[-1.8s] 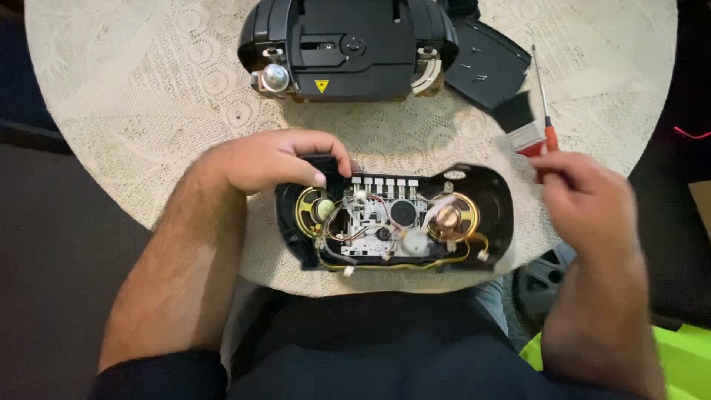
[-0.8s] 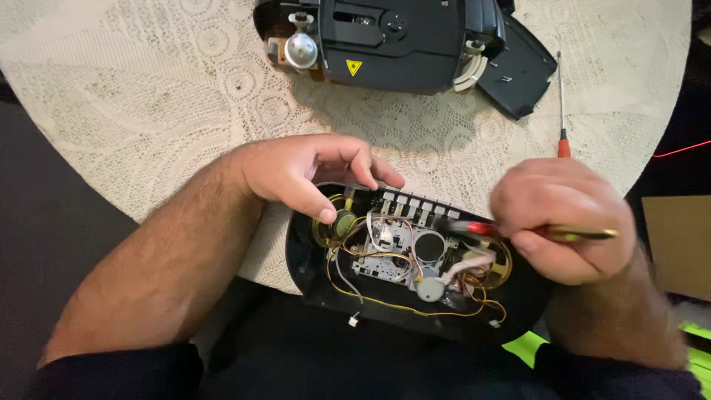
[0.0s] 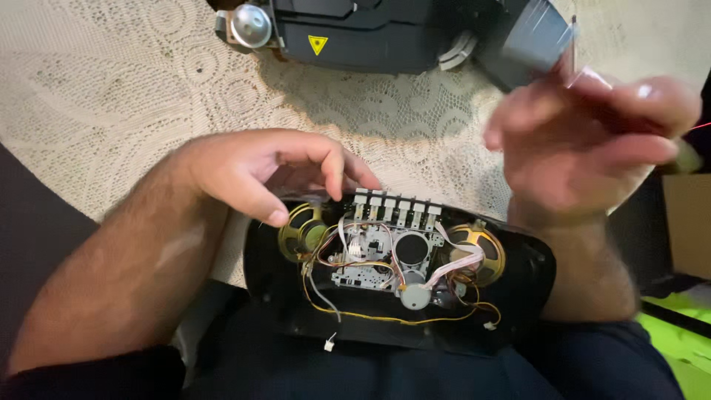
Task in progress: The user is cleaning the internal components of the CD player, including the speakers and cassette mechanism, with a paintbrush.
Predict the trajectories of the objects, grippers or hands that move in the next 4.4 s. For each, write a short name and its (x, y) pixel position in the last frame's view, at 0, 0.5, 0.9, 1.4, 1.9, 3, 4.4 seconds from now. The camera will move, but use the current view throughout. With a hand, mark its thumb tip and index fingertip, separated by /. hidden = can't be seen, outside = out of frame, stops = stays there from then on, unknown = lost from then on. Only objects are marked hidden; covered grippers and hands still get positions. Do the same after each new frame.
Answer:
red-handled paintbrush: (578, 80) (584, 70) (596, 96) (590, 95) (574, 91) (567, 84) (366, 286)
black CD player front housing with speakers and wiring: (398, 267) (390, 270) (390, 276) (391, 276) (393, 274) (400, 273) (373, 285)
left hand: (286, 225)/(328, 202) (358, 250)/(343, 211) (325, 248)/(331, 255) (338, 232)/(349, 235) (345, 223)/(356, 224) (360, 237)/(371, 207) (307, 346)/(260, 238)
right hand: (661, 154)/(628, 98) (593, 179)/(570, 130) (590, 193)/(567, 148) (578, 198)/(550, 152) (561, 197)/(533, 149) (616, 206)/(586, 118) (382, 336)/(377, 306)

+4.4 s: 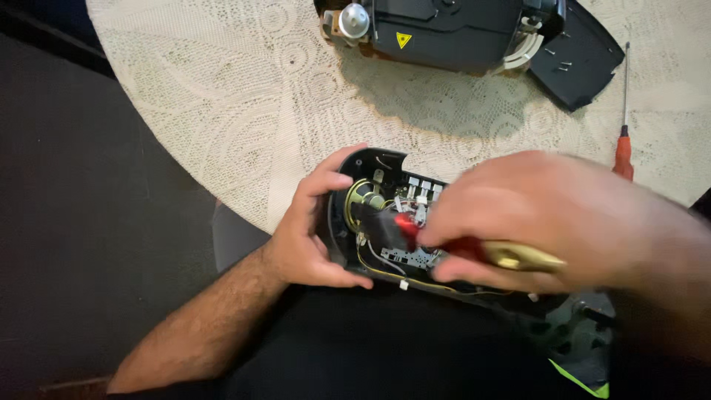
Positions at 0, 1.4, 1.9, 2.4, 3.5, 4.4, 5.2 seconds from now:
red-handled paintbrush: (428, 234) (433, 248) (528, 221) (484, 225) (467, 189) (456, 183) (479, 204)
left hand: (367, 287)/(347, 181) (361, 295)/(342, 204) (363, 291)/(343, 203) (366, 291)/(344, 198) (365, 290)/(342, 195) (365, 291)/(342, 202) (366, 286)/(343, 194)
right hand: (440, 274)/(434, 256) (437, 280)/(453, 264) (542, 246)/(546, 220) (499, 243)/(494, 244) (422, 233)/(409, 213) (428, 215)/(416, 215) (478, 193)/(452, 211)

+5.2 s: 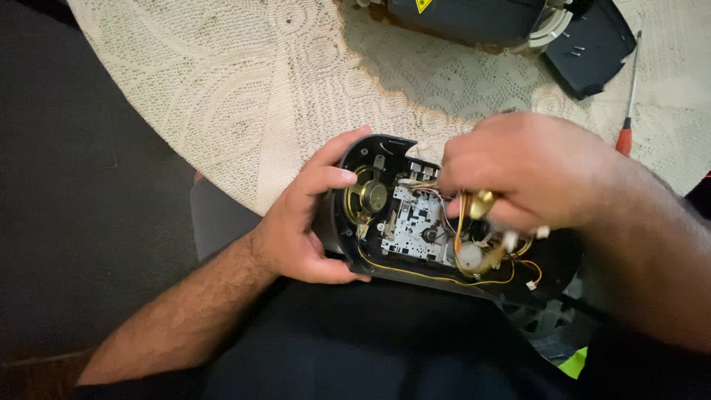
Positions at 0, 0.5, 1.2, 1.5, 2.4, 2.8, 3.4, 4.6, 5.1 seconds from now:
red-handled paintbrush: (487, 193) (489, 103) (441, 135) (425, 152) (459, 147) (429, 162) (406, 125) (428, 113) (479, 82)
black CD player front housing with speakers and wiring: (447, 226) (457, 238) (455, 248) (459, 251) (462, 250) (477, 253) (495, 261) (477, 258) (470, 236)
left hand: (369, 276)/(353, 179) (359, 278)/(353, 200) (356, 291)/(357, 161) (358, 303)/(363, 175) (370, 301)/(383, 162) (376, 312)/(398, 174) (385, 294)/(421, 186) (358, 330)/(402, 156) (373, 276)/(373, 129)
right hand: (487, 182)/(457, 199) (450, 123)/(450, 122) (410, 141)/(420, 145) (417, 152)/(388, 163) (431, 165)/(417, 165) (421, 174)/(396, 172) (409, 133)/(403, 139) (417, 126)/(411, 117) (454, 92)/(452, 84)

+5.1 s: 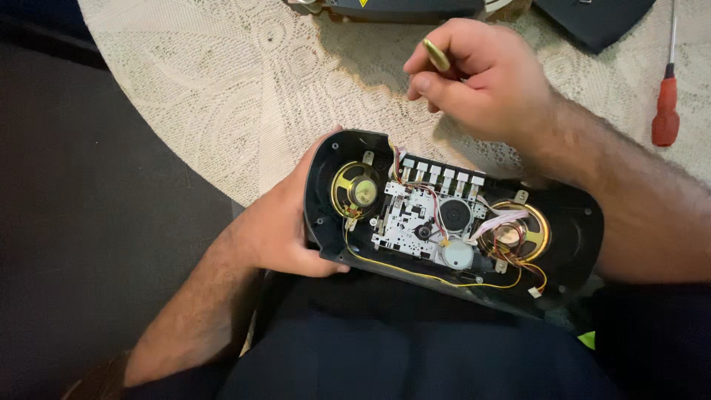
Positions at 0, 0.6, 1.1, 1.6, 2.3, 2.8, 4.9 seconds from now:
red-handled paintbrush: (442, 62) (517, 47) (524, 72) (530, 81) (508, 74) (558, 81) (633, 166)
black CD player front housing with speakers and wiring: (447, 224) (447, 213) (443, 197) (438, 190) (443, 196) (435, 199) (404, 207)
left hand: (349, 269)/(337, 129) (346, 270)/(339, 126) (341, 254)/(333, 111) (341, 244)/(333, 112) (345, 247)/(332, 115) (333, 263)/(324, 119) (332, 271)/(325, 133)
right hand: (419, 77)/(414, 70) (505, 35)/(475, 37) (603, 29)/(535, 50) (625, 32)/(561, 50) (572, 10)/(523, 42) (551, 60)/(567, 57) (670, 224)/(676, 208)

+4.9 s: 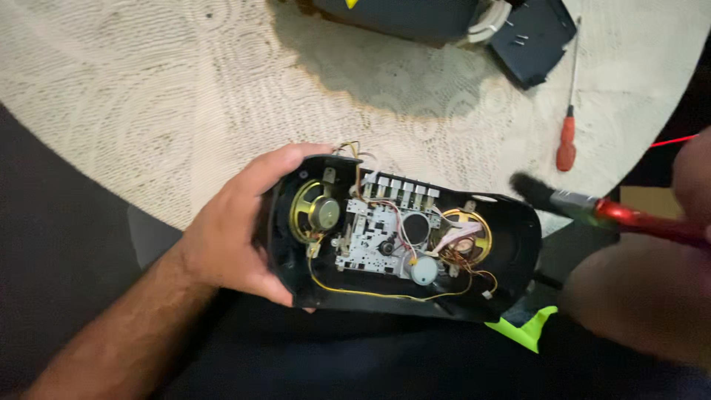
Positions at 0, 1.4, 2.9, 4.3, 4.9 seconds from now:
red-handled paintbrush: (617, 214) (535, 221) (521, 207) (539, 218) (627, 236)
left hand: (311, 309)/(313, 154) (311, 309)/(305, 173) (314, 307)/(302, 155) (313, 291)/(294, 141) (309, 297)/(294, 140)
right hand: (654, 270)/(648, 252) (547, 230)/(538, 219) (479, 237)/(491, 238) (514, 230)/(512, 231) (563, 222)/(570, 202)

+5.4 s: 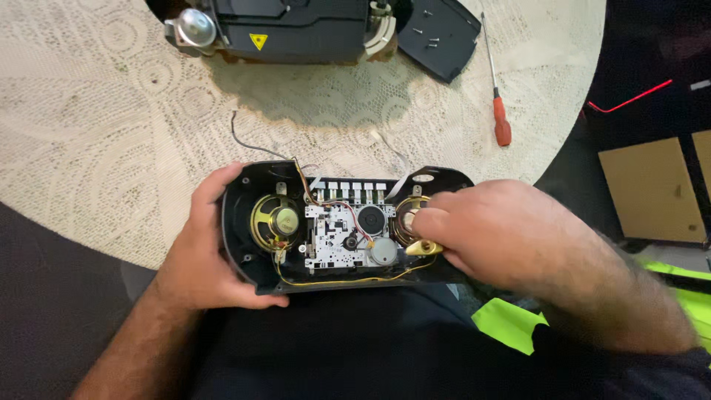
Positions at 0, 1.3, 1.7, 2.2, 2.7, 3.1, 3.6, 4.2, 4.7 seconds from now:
red-handled paintbrush: (431, 247) (435, 195) (455, 199) (480, 206) (503, 212) (523, 232) (486, 243) (539, 232) (512, 230)
black CD player front housing with speakers and wiring: (353, 230) (345, 262) (344, 258) (359, 243) (359, 240) (354, 237) (369, 231) stops
left hand: (279, 304)/(235, 169) (279, 313)/(233, 198) (283, 315)/(236, 197) (292, 309)/(247, 180) (290, 315)/(241, 175) (288, 313)/(234, 176) (368, 344)/(375, 277) (414, 369)/(402, 244) (407, 353)/(382, 251)
right hand: (450, 255)/(441, 239) (429, 221)/(411, 206) (431, 215)/(435, 217) (438, 245)/(427, 223) (491, 221)/(476, 218) (608, 278)/(579, 246) (518, 244)/(511, 234) (552, 234)/(553, 216) (521, 222)/(523, 213)

